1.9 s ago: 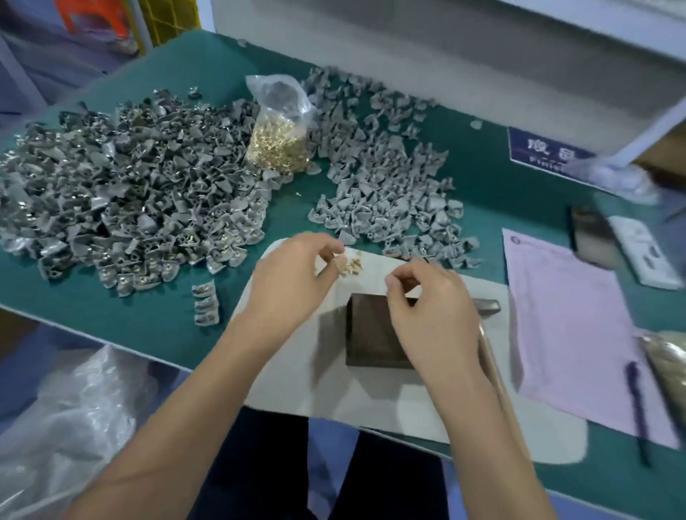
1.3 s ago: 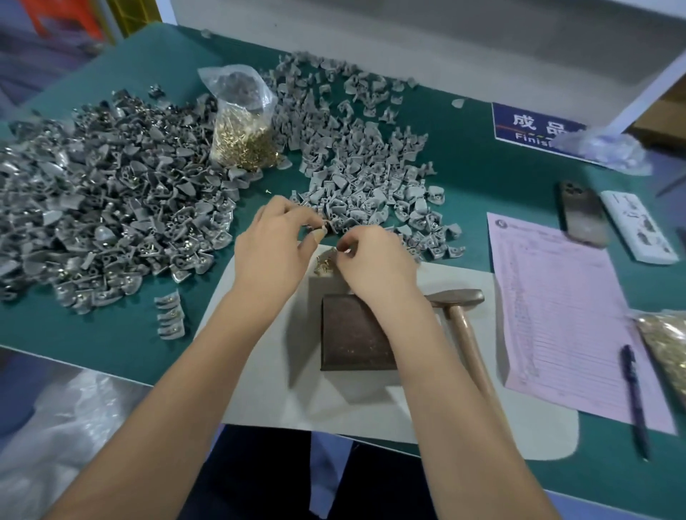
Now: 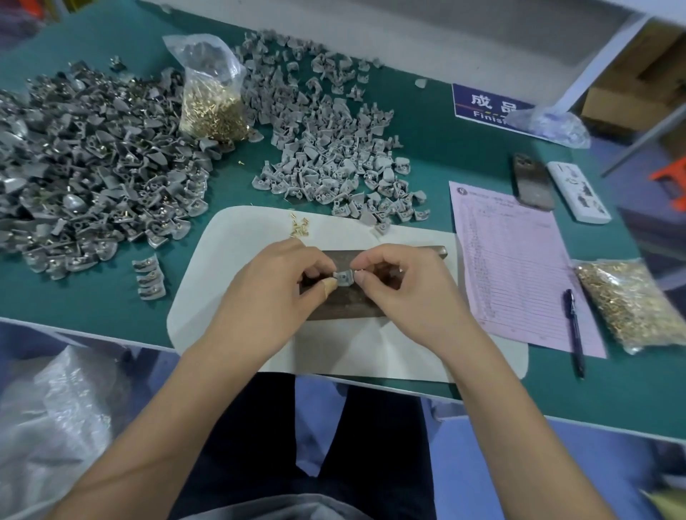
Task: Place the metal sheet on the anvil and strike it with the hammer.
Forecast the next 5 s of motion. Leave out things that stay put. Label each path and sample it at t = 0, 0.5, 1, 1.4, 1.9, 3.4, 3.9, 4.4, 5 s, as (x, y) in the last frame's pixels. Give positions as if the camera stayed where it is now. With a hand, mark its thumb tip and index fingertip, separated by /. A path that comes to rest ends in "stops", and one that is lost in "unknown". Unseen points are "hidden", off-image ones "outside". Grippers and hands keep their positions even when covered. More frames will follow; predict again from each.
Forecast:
wooden-handled hammer: (434, 254) (434, 254) (434, 254) (434, 254) (427, 275) (383, 267) (381, 273) (397, 265) (432, 263)
right hand: (361, 274)/(353, 270) (343, 270)/(341, 273) (345, 266)/(338, 272) (349, 272)/(341, 275) (427, 288)/(440, 288) (393, 276)/(384, 275) (392, 279)/(387, 297) (410, 272)/(396, 281) (444, 288)/(434, 248)

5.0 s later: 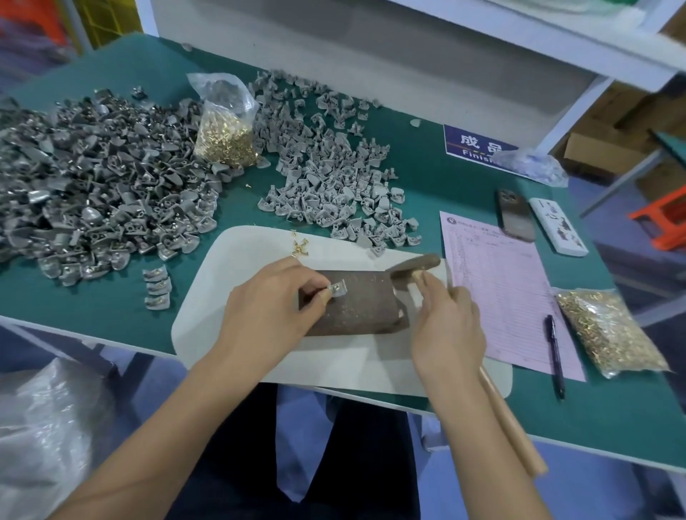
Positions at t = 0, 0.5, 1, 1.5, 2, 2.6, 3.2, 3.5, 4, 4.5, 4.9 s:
wooden-handled hammer: (422, 285) (428, 310) (428, 310) (428, 310) (428, 310) (428, 310) (428, 310) (428, 310) (428, 310) (416, 290) (428, 273)
small grey metal piece: (338, 288) (224, 291) (191, 271) stops
small grey metal piece: hidden hidden hidden hidden hidden (336, 258) (335, 295) stops
left hand: (328, 291)/(326, 291) (208, 302)/(210, 298) (192, 276)/(193, 263) (282, 233)/(288, 224) (288, 209)/(294, 203) (326, 260)/(335, 252) (329, 295)/(331, 288) (328, 294)/(331, 286) (330, 292)/(332, 285) (328, 293)/(327, 293) (328, 293)/(328, 292)
right hand: (433, 307)/(424, 271) (309, 243)/(304, 244) (306, 246)/(299, 248) (314, 246)/(315, 254) (329, 211)/(330, 236) (382, 254)/(380, 246) (344, 296)/(339, 293) (341, 293)/(335, 295) (342, 290)/(334, 296) (414, 293)/(431, 290) (438, 279)/(429, 300)

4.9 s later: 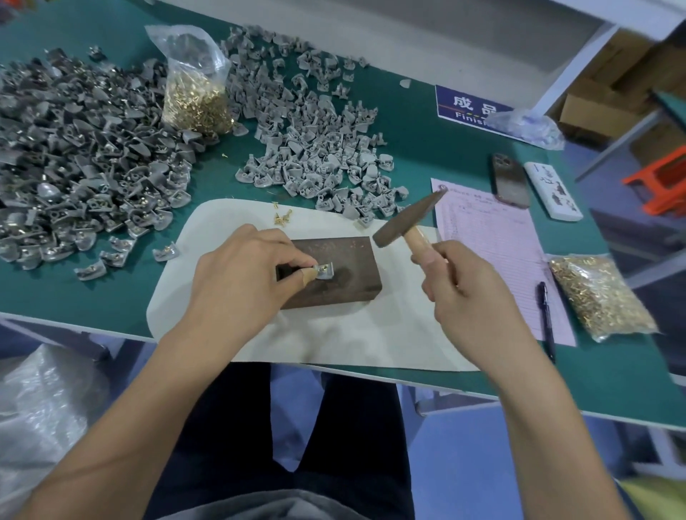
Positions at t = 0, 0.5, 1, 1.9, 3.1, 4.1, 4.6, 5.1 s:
wooden-handled hammer: (419, 244) (359, 263) (367, 255) (366, 266) (395, 262) (395, 268) stops
small grey metal piece: (324, 271) (322, 273) (324, 271) (323, 272) (202, 255) (168, 255) stops
left hand: (314, 269)/(313, 267) (313, 271)/(313, 264) (314, 269)/(312, 265) (311, 270)/(311, 266) (192, 263)/(185, 260) (253, 238)/(256, 231) (278, 223)/(268, 212) (277, 224)/(269, 224)
right hand: (429, 249)/(419, 272) (366, 275)/(357, 249) (377, 272)/(369, 241) (374, 287)/(372, 248) (401, 269)/(393, 248) (346, 230)/(346, 238) (305, 223)/(308, 236) (311, 219)/(307, 228)

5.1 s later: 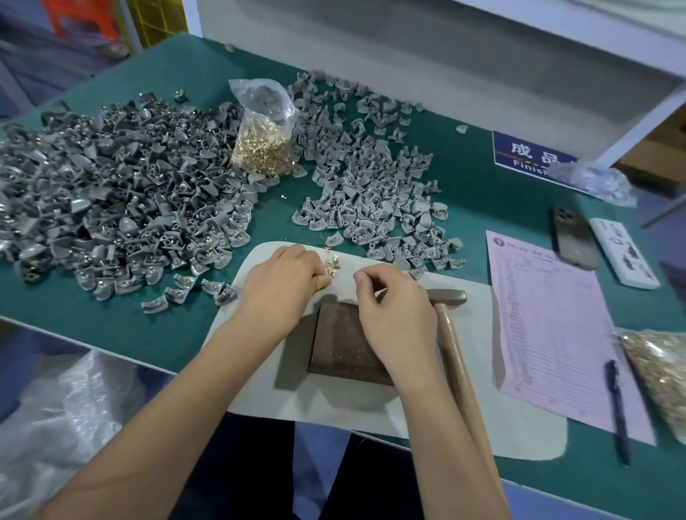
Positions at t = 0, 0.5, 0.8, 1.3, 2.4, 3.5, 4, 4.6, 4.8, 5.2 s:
wooden-handled hammer: (450, 345) (450, 345) (450, 345) (450, 345) (450, 345) (450, 345) (464, 308) (396, 345) (403, 341) (390, 346)
small grey metal piece: hidden hidden hidden (379, 247) (344, 348) (343, 346) stops
left hand: (329, 272)/(320, 270) (352, 268)/(351, 277) (379, 258)/(366, 278) (375, 248)/(370, 240) (337, 342)/(344, 332) (344, 342)/(342, 334) (340, 339)/(343, 335) (338, 336)/(346, 331) stops
right hand: (364, 273)/(359, 281) (361, 279)/(356, 274) (382, 272)/(377, 261) (401, 263)/(397, 262) (354, 349)/(354, 351) (352, 342)/(348, 345) (472, 310)/(460, 325) (406, 346)/(386, 329) (411, 344)/(393, 320) (399, 348)/(387, 325)

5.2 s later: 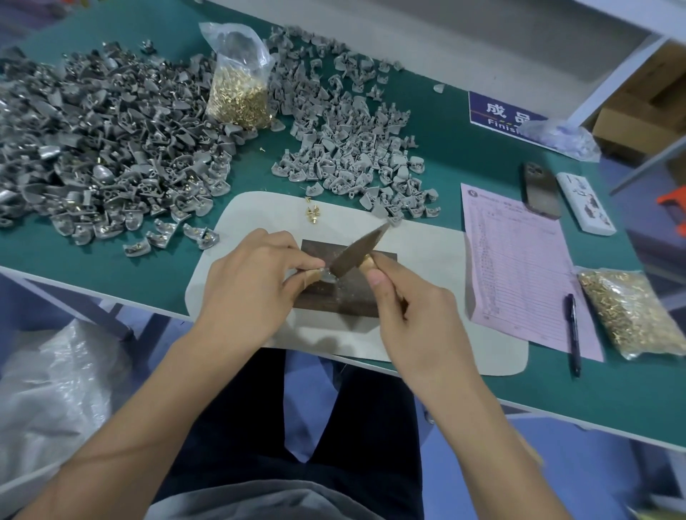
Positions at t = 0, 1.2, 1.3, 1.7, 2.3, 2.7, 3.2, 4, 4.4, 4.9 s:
wooden-handled hammer: (368, 266) (361, 269) (364, 265) (375, 259) (391, 253) (429, 265) (478, 326) stops
small grey metal piece: (328, 276) (326, 277) (328, 276) (328, 275) (328, 275) (327, 275) (255, 263) (213, 259) (193, 257) (193, 257)
left hand: (319, 268)/(325, 264) (321, 267)/(324, 264) (324, 268)/(325, 265) (321, 267)/(324, 264) (320, 269)/(323, 265) (320, 269)/(322, 268) (242, 274)/(243, 264) (244, 236)/(248, 237) (318, 216)/(313, 210) (321, 198)/(322, 203)
right hand: (377, 271)/(365, 255) (374, 273)/(364, 254) (370, 273)/(363, 256) (385, 265)/(377, 248) (396, 259)/(389, 240) (444, 275)/(433, 270) (252, 265)/(249, 259) (279, 226)/(275, 229) (366, 220)/(370, 206) (371, 227)/(366, 210)

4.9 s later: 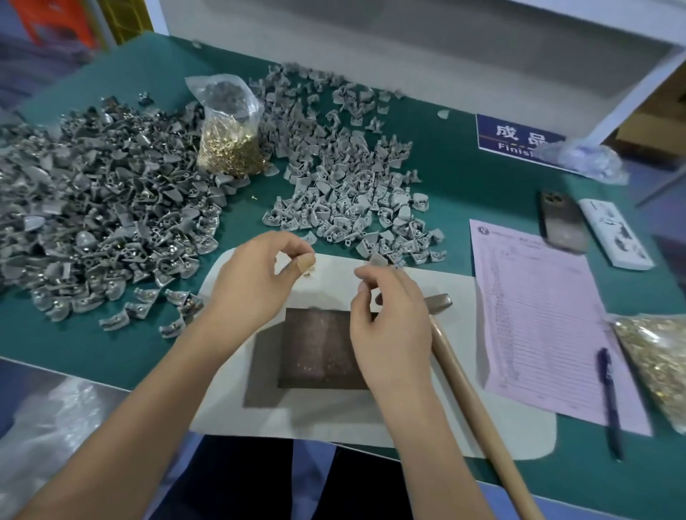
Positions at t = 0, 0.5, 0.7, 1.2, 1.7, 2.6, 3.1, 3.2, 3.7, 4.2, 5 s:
wooden-handled hammer: (447, 359) (447, 359) (447, 359) (447, 359) (447, 359) (447, 359) (447, 359) (447, 359) (447, 359) (447, 359) (414, 340)
small grey metal piece: hidden hidden (388, 257) (354, 316) (325, 346) (318, 351) (309, 345) (311, 346) (311, 348) (313, 348) (317, 349)
left hand: (311, 255)/(312, 261) (385, 269)/(393, 270) (389, 254)/(395, 243) (346, 319)/(349, 314) (322, 352)/(327, 321) (315, 325)/(309, 328) (302, 347)/(307, 337) (303, 346)/(308, 337) (302, 349)/(313, 335) (310, 345)/(313, 338) (308, 348)/(310, 339)
right hand: (365, 288)/(359, 269) (413, 297)/(410, 290) (434, 306)/(436, 295) (406, 323)/(408, 307) (371, 346)/(365, 336) (354, 351)/(350, 349) (318, 345)/(307, 341) (322, 346)/(311, 343) (321, 341)/(314, 349) (320, 347)/(314, 351) (425, 340)/(409, 358)

